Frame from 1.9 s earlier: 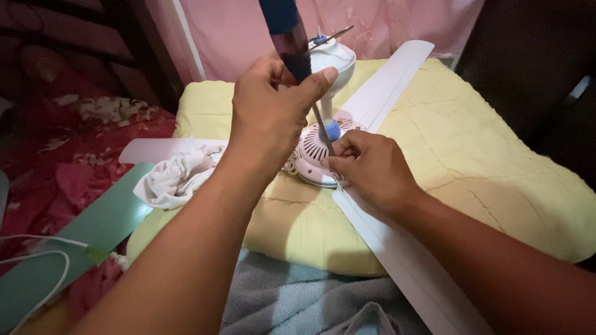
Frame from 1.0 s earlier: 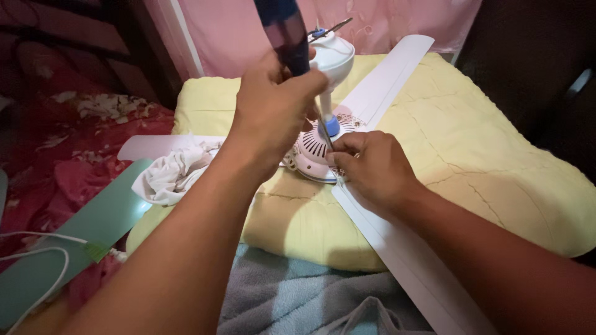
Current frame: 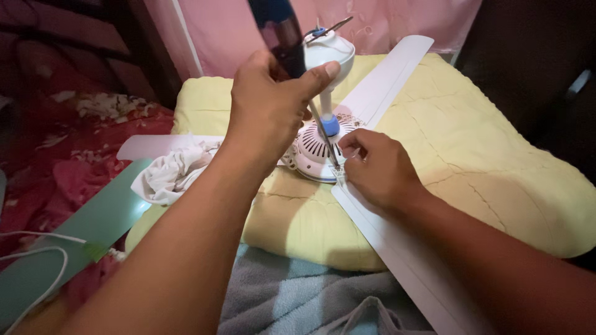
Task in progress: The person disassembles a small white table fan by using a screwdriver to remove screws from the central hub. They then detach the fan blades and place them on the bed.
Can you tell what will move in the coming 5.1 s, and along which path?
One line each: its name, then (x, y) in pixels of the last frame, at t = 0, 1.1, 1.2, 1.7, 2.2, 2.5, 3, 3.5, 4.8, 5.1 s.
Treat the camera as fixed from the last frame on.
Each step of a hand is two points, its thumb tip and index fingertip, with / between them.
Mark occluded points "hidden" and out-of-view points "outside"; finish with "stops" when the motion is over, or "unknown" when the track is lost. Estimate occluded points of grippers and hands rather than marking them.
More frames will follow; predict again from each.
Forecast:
blue-handled screwdriver: (292, 58) (257, 49) (254, 49) (266, 51) (273, 52) (316, 51) (325, 52) (302, 42) (332, 57) (339, 52)
left hand: (329, 69)/(311, 74) (289, 51)/(291, 70) (287, 50)/(290, 72) (299, 54)/(301, 73) (306, 49)/(310, 69) (358, 43)/(350, 61) (365, 50)/(355, 65) (336, 39)/(331, 64) (366, 57)/(348, 88) (373, 58)/(351, 73)
right hand: (351, 161)/(344, 151) (327, 179)/(330, 180) (329, 176)/(330, 175) (389, 151)/(389, 156) (435, 137)/(434, 141) (440, 151)/(439, 155) (445, 152)/(446, 153) (410, 135)/(406, 130) (364, 152)/(356, 147) (356, 150)/(352, 146)

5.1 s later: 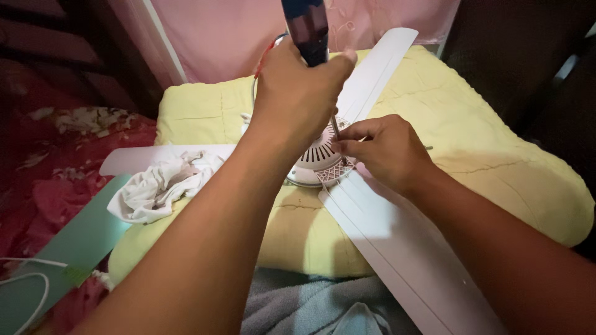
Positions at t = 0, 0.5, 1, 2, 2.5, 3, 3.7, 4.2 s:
blue-handled screwdriver: (313, 48) (336, 64) (322, 27) (332, 36) (321, 37) (325, 38) (312, 38) (319, 44)
left hand: (348, 53)/(327, 69) (355, 28)/(338, 47) (345, 23)/(330, 37) (359, 40)/(332, 49) (358, 35)/(309, 46) (349, 42)/(334, 50) (351, 45)/(322, 49) (350, 55)/(320, 61)
right hand: (340, 148)/(337, 144) (339, 146)/(337, 140) (335, 141)/(333, 139) (336, 144)/(334, 143) (340, 135)/(345, 134) (337, 131)/(344, 135) (334, 123)/(336, 118) (332, 125)/(335, 123)

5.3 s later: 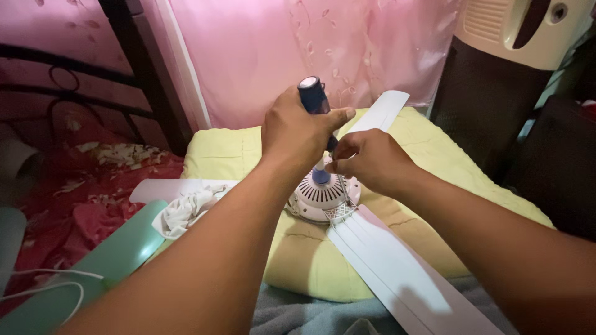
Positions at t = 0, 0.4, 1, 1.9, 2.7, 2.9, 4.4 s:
blue-handled screwdriver: (318, 108) (329, 115) (333, 113) (329, 123) (336, 115) (332, 99) (336, 109)
left hand: (350, 114)/(317, 114) (348, 125)/(336, 124) (348, 125)/(340, 116) (343, 139)/(332, 135) (349, 99)/(338, 93) (356, 102)/(322, 99) (351, 115)/(340, 116)

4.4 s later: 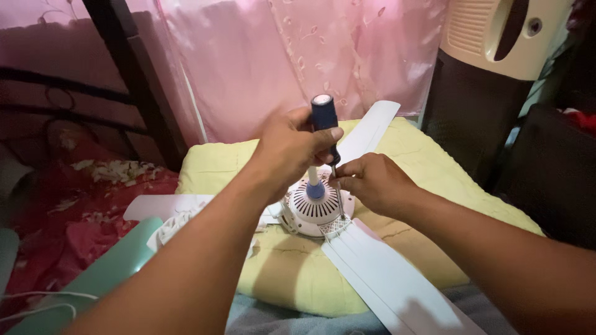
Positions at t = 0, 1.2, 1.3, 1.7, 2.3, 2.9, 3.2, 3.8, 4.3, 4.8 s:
blue-handled screwdriver: (327, 125) (326, 128) (325, 123) (325, 120) (331, 132) (330, 138) (335, 139) (326, 143) stops
left hand: (341, 131)/(331, 132) (351, 125)/(320, 125) (351, 126)/(329, 123) (349, 125)/(322, 119) (347, 123)/(338, 127) (343, 124)/(322, 120) (339, 124)/(339, 113) (336, 114)/(330, 97) (346, 116)/(306, 119) (344, 121)/(315, 122)
right hand: (336, 185)/(334, 182) (334, 180)/(331, 180) (335, 178)/(329, 179) (333, 179)/(328, 181) (334, 182)/(333, 183) (328, 174)/(335, 173) (329, 175)/(335, 177) (330, 173)/(325, 176) (327, 176)/(323, 181) (330, 178)/(326, 182)

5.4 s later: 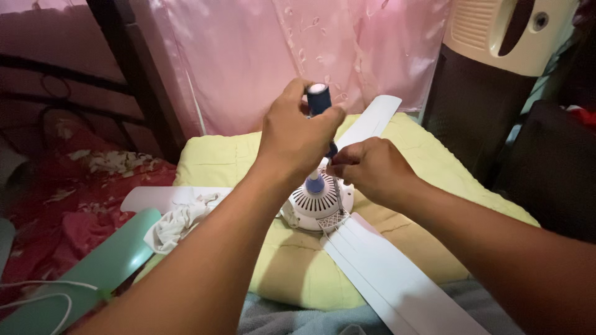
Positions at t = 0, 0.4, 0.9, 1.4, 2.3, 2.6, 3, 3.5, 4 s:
blue-handled screwdriver: (320, 108) (331, 129) (340, 130) (339, 132) (324, 117) (313, 117) (323, 117) (308, 114) (308, 100)
left hand: (341, 108)/(321, 101) (343, 107)/(326, 101) (351, 108)/(343, 84) (359, 108)/(328, 99) (350, 111)/(319, 115) (343, 110)/(327, 124) (336, 121)/(327, 120) (341, 112)/(301, 117) (328, 107)/(315, 106)
right hand: (333, 171)/(334, 168) (335, 173)/(335, 174) (335, 171)/(337, 171) (337, 172)/(335, 173) (364, 191)/(360, 190) (361, 203)/(350, 211) (355, 214)/(341, 214) (353, 220)/(337, 212) (349, 219)/(335, 211)

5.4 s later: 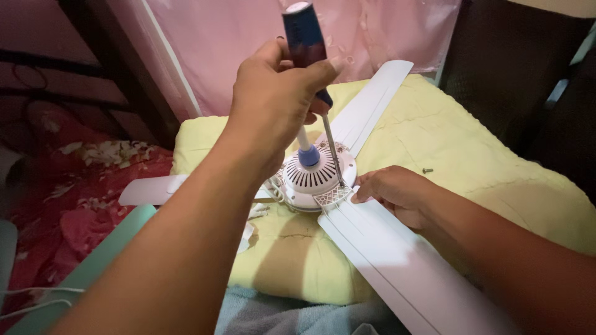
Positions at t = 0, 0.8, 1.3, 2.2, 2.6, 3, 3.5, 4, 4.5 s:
blue-handled screwdriver: (311, 61) (291, 66) (302, 70) (297, 79) (295, 80) (300, 89) (307, 80) (299, 76) (312, 80)
left hand: (335, 63)/(319, 66) (322, 75)/(308, 72) (328, 77)/(302, 71) (340, 81)/(323, 95) (318, 97)/(312, 92) (336, 96)/(313, 102) (322, 86)/(318, 82) (330, 84)/(316, 88) (332, 90)/(321, 93)
right hand: (354, 200)/(349, 190) (355, 198)/(348, 187) (355, 197)/(345, 188) (354, 197)/(345, 187) (355, 189)/(350, 191) (348, 188)/(346, 192) (357, 186)/(350, 192) (353, 186)/(351, 193) (346, 187)/(348, 175)

